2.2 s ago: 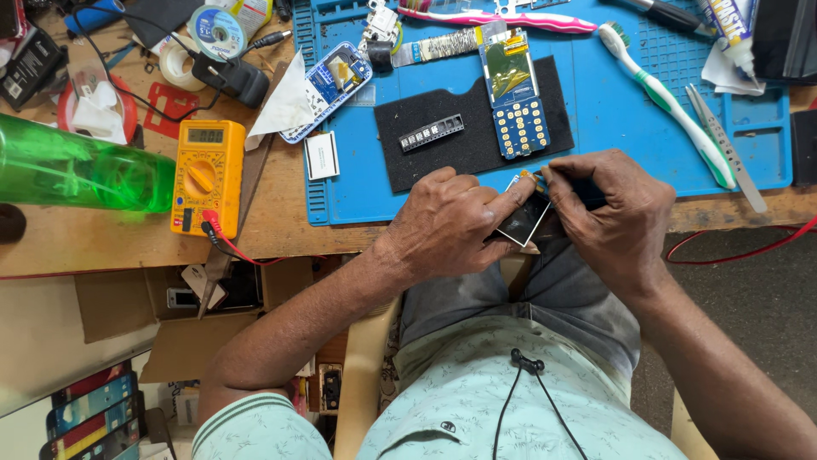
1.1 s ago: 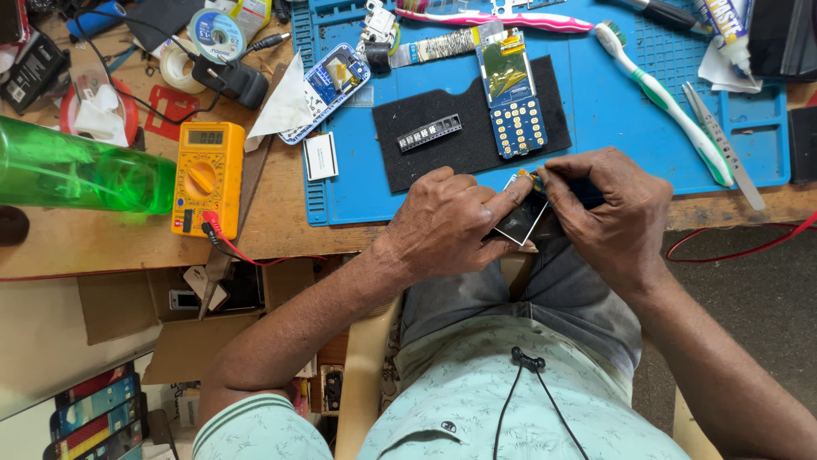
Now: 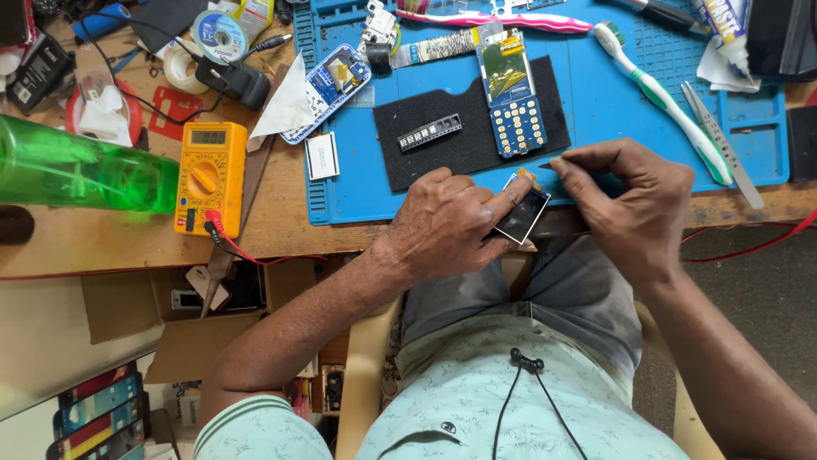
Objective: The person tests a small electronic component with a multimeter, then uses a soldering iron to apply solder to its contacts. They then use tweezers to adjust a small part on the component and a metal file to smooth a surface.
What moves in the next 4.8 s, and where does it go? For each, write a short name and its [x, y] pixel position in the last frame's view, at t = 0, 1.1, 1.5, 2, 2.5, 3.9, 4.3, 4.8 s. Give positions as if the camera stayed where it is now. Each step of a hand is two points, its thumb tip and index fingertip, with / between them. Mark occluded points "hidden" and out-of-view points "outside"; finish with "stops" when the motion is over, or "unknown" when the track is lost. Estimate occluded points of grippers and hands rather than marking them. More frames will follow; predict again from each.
small phone LCD screen with orange flex cable: [521, 212] [514, 213] [514, 214] [515, 214] [516, 214] [503, 209] stops
small metal scraping blade: [546, 166] [534, 173] [535, 173] [533, 172] [533, 170] hidden [587, 117] [594, 136]
long flat rusty metal file: [250, 184] [250, 184] [250, 184] [250, 184] [250, 184] [250, 184] [250, 184] [238, 265]
yellow digital multimeter: [211, 179] [211, 179] [211, 179] [211, 179] [211, 179] [211, 179] [211, 179] [210, 203]
left hand: [509, 241]/[524, 177] [511, 247]/[523, 174] [509, 244]/[523, 174] [503, 241]/[524, 173] [506, 241]/[525, 172] [265, 203]/[238, 194] [239, 256]/[213, 227] [195, 339]/[225, 323]
right hand: [557, 166]/[563, 159] [545, 174]/[557, 169] [544, 174]/[557, 170] [544, 174]/[557, 171] [543, 173]/[557, 168] [600, 123]/[601, 129] [602, 115]/[596, 123] [617, 142]/[615, 142]

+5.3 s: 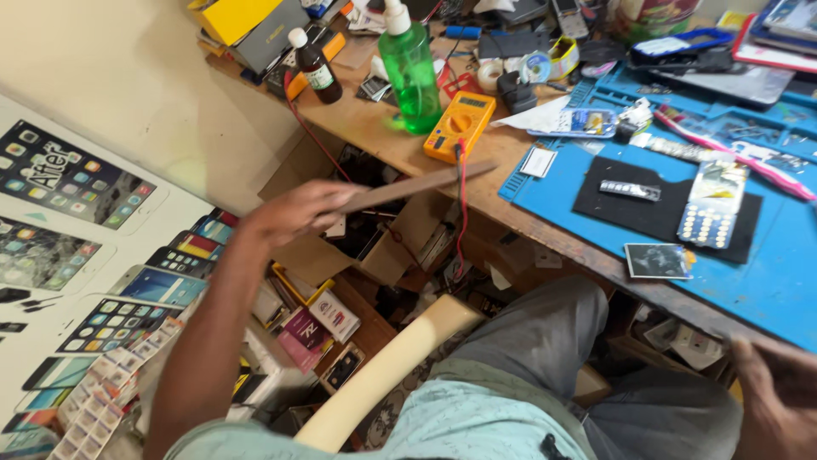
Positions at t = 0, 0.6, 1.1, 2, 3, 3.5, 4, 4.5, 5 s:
small metal scraping blade: [723, 336] outside [696, 361] hidden [614, 364] [592, 375] [682, 349] [807, 367] hidden
long flat rusty metal file: [408, 188] [552, 276] [713, 349] [703, 342] [710, 346] [707, 345] [707, 339] [710, 344] [713, 347]
left hand: [345, 197]/[363, 195] [470, 291]/[486, 290] [595, 350]/[608, 349] [590, 336]/[601, 340] stops
right hand: [746, 359]/[750, 361] outside [670, 381]/[678, 384] [781, 366]/[787, 368] [661, 380]/[659, 372] [644, 392]/[645, 379] [693, 368]/[705, 353] [763, 376]/[754, 361] [768, 382]/[780, 371]

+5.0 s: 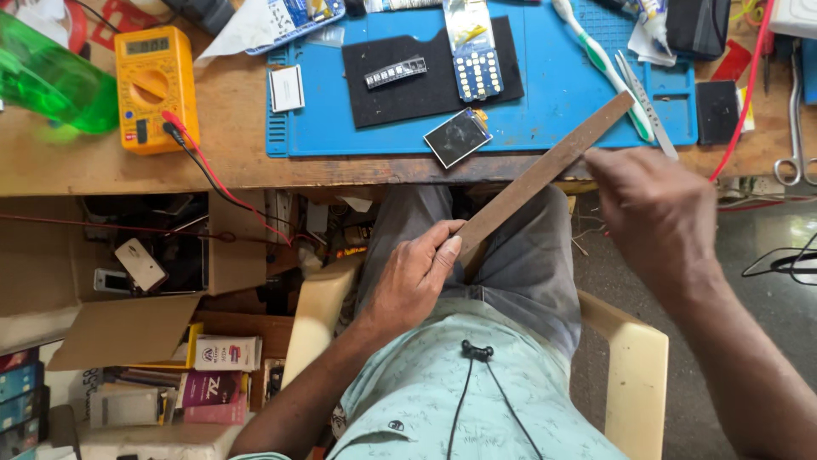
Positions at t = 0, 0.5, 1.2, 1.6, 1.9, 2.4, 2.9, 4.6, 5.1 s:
small metal scraping blade: hidden hidden [528, 214] [592, 150] hidden hidden hidden hidden hidden
long flat rusty metal file: [541, 174] [541, 178] [538, 175] [536, 171] [530, 176] [543, 174] [543, 174] [565, 232] [44, 294]
left hand: [457, 240]/[467, 228] [459, 243]/[469, 231] [456, 241]/[464, 229] [456, 237]/[462, 224] [453, 236]/[461, 224] [460, 241]/[468, 229] [460, 242]/[469, 231] [502, 265]/[515, 249] [107, 379]/[87, 347]
right hand: [590, 171]/[591, 156] [561, 225]/[543, 212] [542, 236]/[529, 221] [583, 164]/[581, 159] [575, 167]/[568, 161] [615, 145]/[610, 138] [556, 220]/[544, 207] [521, 140]/[523, 139] unknown

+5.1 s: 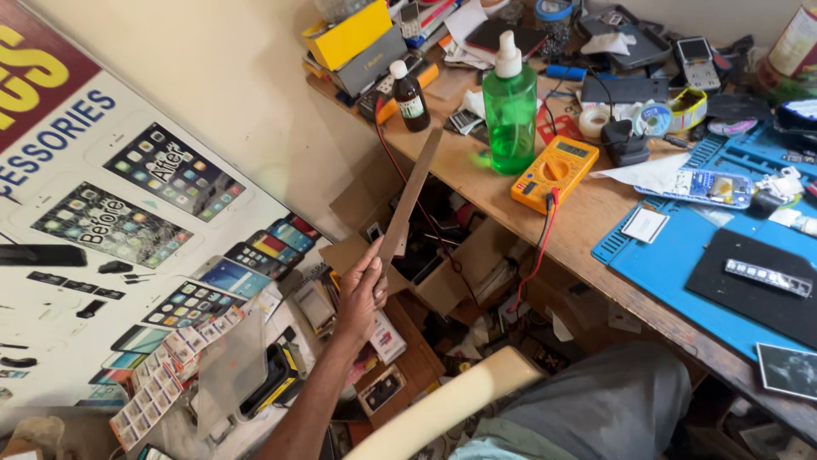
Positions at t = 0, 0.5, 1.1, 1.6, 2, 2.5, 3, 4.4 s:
small phone LCD screen with orange flex cable: [789, 372] [789, 372] [789, 372] [782, 374] [782, 372] [794, 374] [816, 342] [806, 374]
long flat rusty metal file: [410, 198] [423, 159] [462, 148] stops
left hand: [380, 260]/[383, 235] [411, 189]/[411, 188] outside [725, 402]/[758, 349] [712, 394]/[779, 366] [731, 405]/[786, 376] [766, 338]/[804, 323] [792, 367]/[796, 354]

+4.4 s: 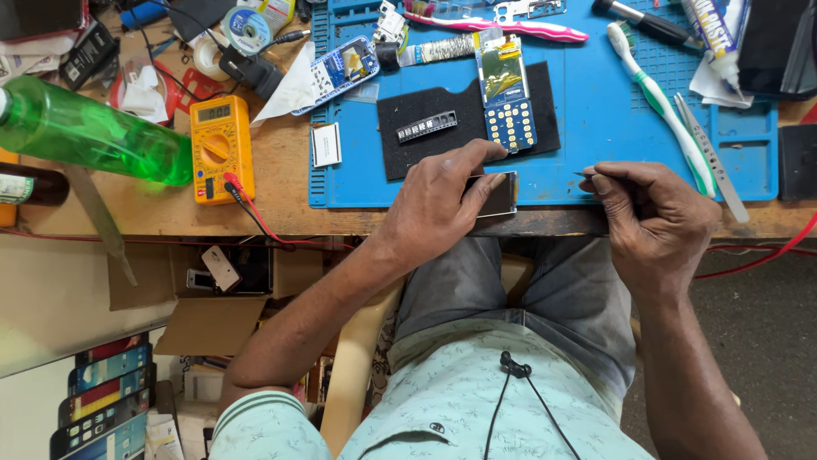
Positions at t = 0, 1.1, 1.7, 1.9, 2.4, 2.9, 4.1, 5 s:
small phone LCD screen with orange flex cable: [494, 194] [494, 210] [496, 214] stops
small metal scraping blade: [585, 174] [535, 188] stops
left hand: [500, 175]/[499, 159] [509, 261]/[508, 190] [518, 266]/[514, 189] stops
right hand: [596, 174]/[600, 175] [545, 186]/[553, 172] [543, 187]/[548, 176] [540, 191]/[547, 178] [540, 191]/[547, 178] [540, 192]/[546, 180] [540, 188]/[542, 178] [542, 185]/[546, 176]

